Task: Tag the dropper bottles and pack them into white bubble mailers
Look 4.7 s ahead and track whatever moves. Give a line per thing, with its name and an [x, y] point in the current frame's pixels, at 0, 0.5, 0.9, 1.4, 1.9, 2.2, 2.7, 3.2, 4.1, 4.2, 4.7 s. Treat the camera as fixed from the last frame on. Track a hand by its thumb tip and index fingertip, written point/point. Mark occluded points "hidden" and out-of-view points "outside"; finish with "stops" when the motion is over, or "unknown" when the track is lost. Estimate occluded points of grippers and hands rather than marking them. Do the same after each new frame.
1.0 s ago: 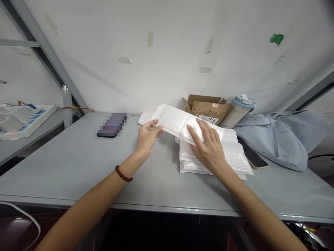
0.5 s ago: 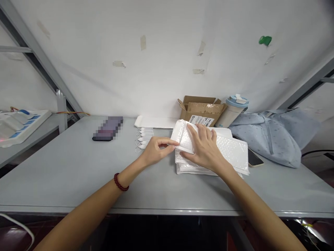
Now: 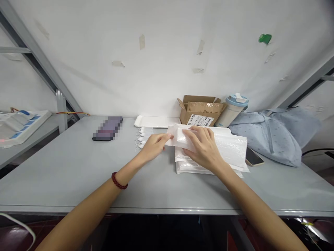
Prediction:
small clear dropper bottle: [141, 142] [141, 142] [148, 143] [151, 142] [152, 138] [159, 133] hidden hidden hidden hidden hidden
small clear dropper bottle: [141, 146] [141, 146] [147, 147] [149, 150] [148, 150] [148, 150] [148, 150] [148, 150] [169, 143] hidden hidden
left hand: [171, 133]/[175, 140] [138, 144]/[137, 144] [140, 147]/[140, 146] [144, 148]/[143, 146] [148, 136]/[145, 140] [151, 129]/[148, 134] [173, 141]/[175, 143] [144, 153]/[146, 151] [173, 142]/[178, 140] [174, 142]/[178, 142] [169, 138]/[167, 132]
right hand: [185, 145]/[184, 131] [187, 142]/[186, 131] [187, 142]/[187, 131] [186, 143]/[185, 131] [186, 143]/[185, 132] [186, 144]/[184, 132] [183, 146]/[182, 135] [185, 144]/[186, 132] [184, 146]/[181, 137] stops

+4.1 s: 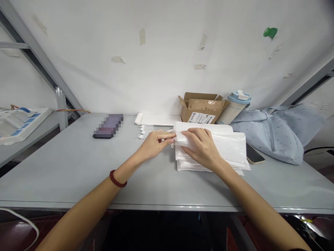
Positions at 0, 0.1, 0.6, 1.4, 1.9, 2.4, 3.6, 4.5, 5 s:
white bubble mailer: [209, 143] [209, 143] [205, 142] [197, 141] [206, 140] [210, 134] [211, 148] stops
white bubble mailer: [158, 119] [158, 119] [158, 119] [158, 119] [158, 119] [158, 119] [158, 120] [146, 109] [160, 107]
left hand: [174, 140]/[179, 137] [175, 140]/[179, 139] [170, 135]/[168, 129] [176, 137]/[175, 137] [171, 133]/[175, 133] [173, 137]/[179, 136] [139, 124]/[143, 122] [130, 113]/[125, 106] [135, 115]/[128, 110]
right hand: [185, 144]/[182, 134] [185, 144]/[182, 135] [185, 145]/[183, 133] [188, 145]/[174, 136] [193, 142]/[181, 136] [193, 140]/[183, 136] [187, 139]/[187, 137] [187, 139]/[186, 137] [190, 138]/[188, 130]

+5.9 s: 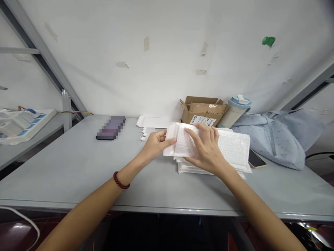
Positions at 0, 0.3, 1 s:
left hand: [178, 140]/[176, 135] [177, 140]/[172, 147] [145, 142]/[144, 142]
right hand: [184, 153]/[186, 130] [188, 151]/[185, 135] [189, 145]/[190, 131]

